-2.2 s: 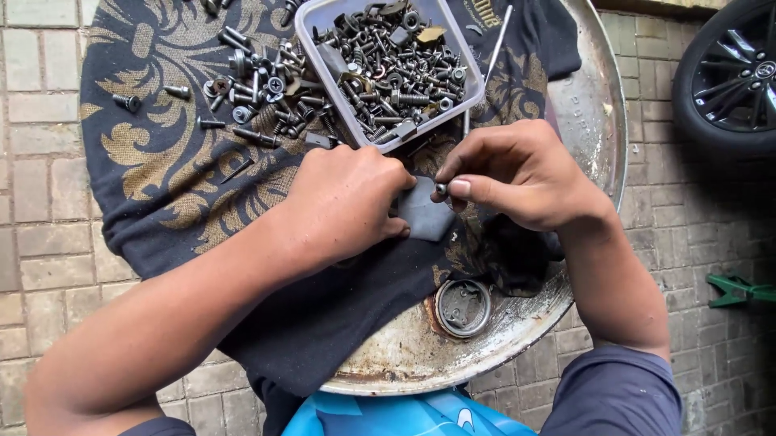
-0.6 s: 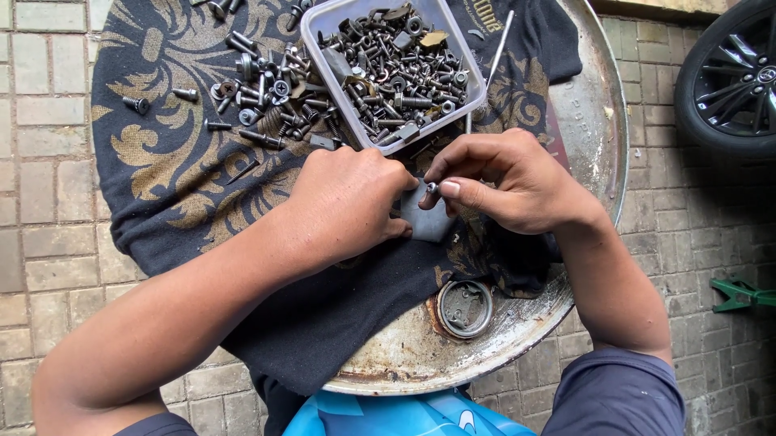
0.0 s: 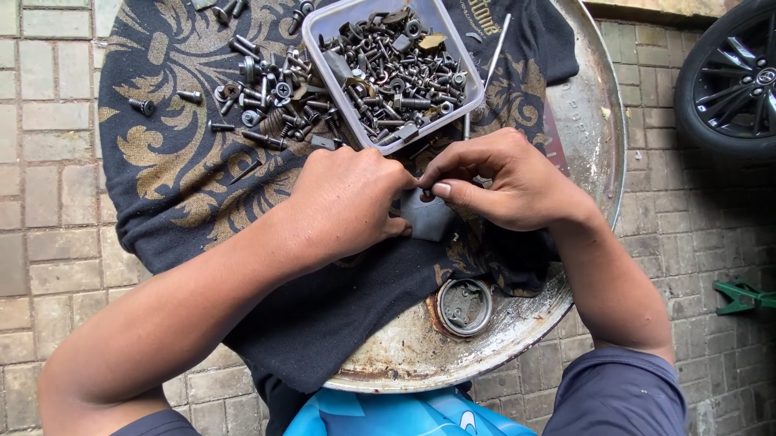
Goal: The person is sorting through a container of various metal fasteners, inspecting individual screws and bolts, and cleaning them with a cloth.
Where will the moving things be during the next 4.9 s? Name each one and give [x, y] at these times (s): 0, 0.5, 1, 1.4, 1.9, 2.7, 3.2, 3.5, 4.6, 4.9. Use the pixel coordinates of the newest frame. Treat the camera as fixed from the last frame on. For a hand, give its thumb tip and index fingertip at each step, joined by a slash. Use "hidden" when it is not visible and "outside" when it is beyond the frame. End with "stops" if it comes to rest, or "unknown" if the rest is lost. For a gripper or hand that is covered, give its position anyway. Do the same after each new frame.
right hand: [432, 183]/[421, 185] [431, 188]/[417, 188] [434, 199]/[425, 195] [433, 199]/[425, 196] [427, 208]/[428, 204] [423, 211]/[426, 206] [425, 213]/[433, 211] [424, 210]/[434, 207] [425, 214]/[428, 212] [435, 197]/[433, 193]

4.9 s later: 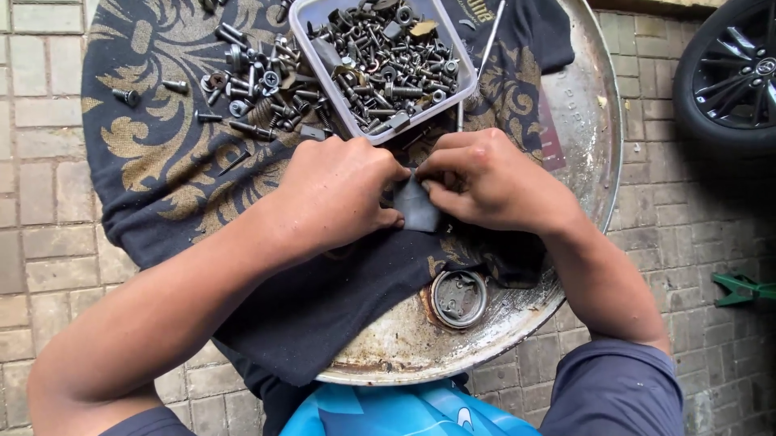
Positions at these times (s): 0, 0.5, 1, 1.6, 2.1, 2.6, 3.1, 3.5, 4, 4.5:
small dark metal bolt: [418, 178] [414, 195] [413, 186] [418, 180] [414, 176] [415, 179] [416, 187] [416, 188] [412, 189] hidden
right hand: [428, 188]/[427, 184] [425, 198]/[422, 196] [422, 194]/[424, 191] [423, 195]/[426, 191] [424, 196]/[429, 188] [424, 196]/[429, 192] [432, 192]/[422, 184] [431, 196]/[420, 185] [428, 199]/[422, 192] [422, 204]/[423, 199]

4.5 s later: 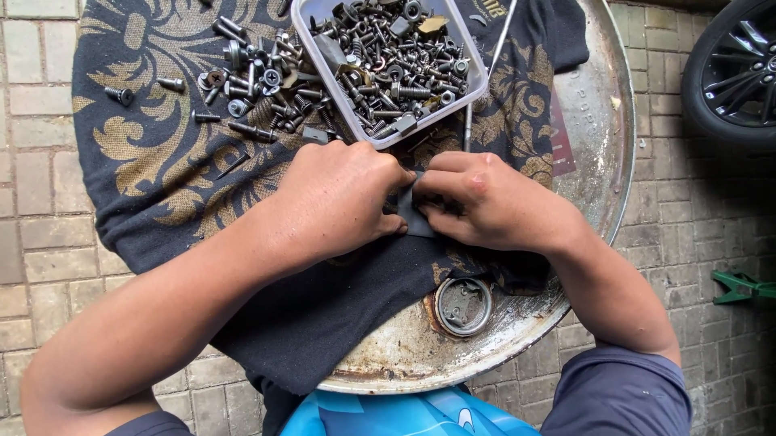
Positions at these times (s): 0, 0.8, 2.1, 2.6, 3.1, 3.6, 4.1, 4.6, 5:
right hand: [428, 209]/[428, 204] [424, 201]/[424, 200] [430, 199]/[435, 195] [435, 199]/[439, 198] [435, 200]/[435, 197] [437, 196]/[423, 179] [438, 193]/[428, 186] [437, 196]/[426, 185] [435, 200]/[424, 191]

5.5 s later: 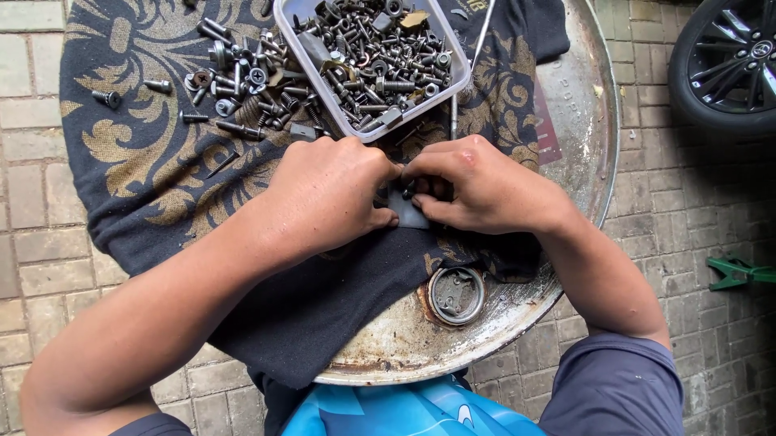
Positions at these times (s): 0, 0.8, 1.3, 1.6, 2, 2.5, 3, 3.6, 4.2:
small dark metal bolt: [409, 191] [401, 196] [401, 194] [408, 202] [406, 202] [404, 201] [401, 205] [397, 201] [422, 151]
left hand: [394, 218]/[386, 176] [395, 218]/[383, 179] [397, 218]/[382, 178] [395, 217]/[385, 176] [394, 217]/[386, 174] [391, 216]/[387, 173] [391, 216]/[387, 174] [393, 216]/[387, 174] [421, 166]/[420, 147]
right hand: [419, 198]/[410, 187] [417, 211]/[407, 196] [417, 212]/[405, 199] [424, 209]/[415, 191] [423, 208]/[423, 200] [417, 205]/[418, 200] [415, 209]/[419, 198] [409, 206]/[416, 197] [429, 154]/[431, 143]

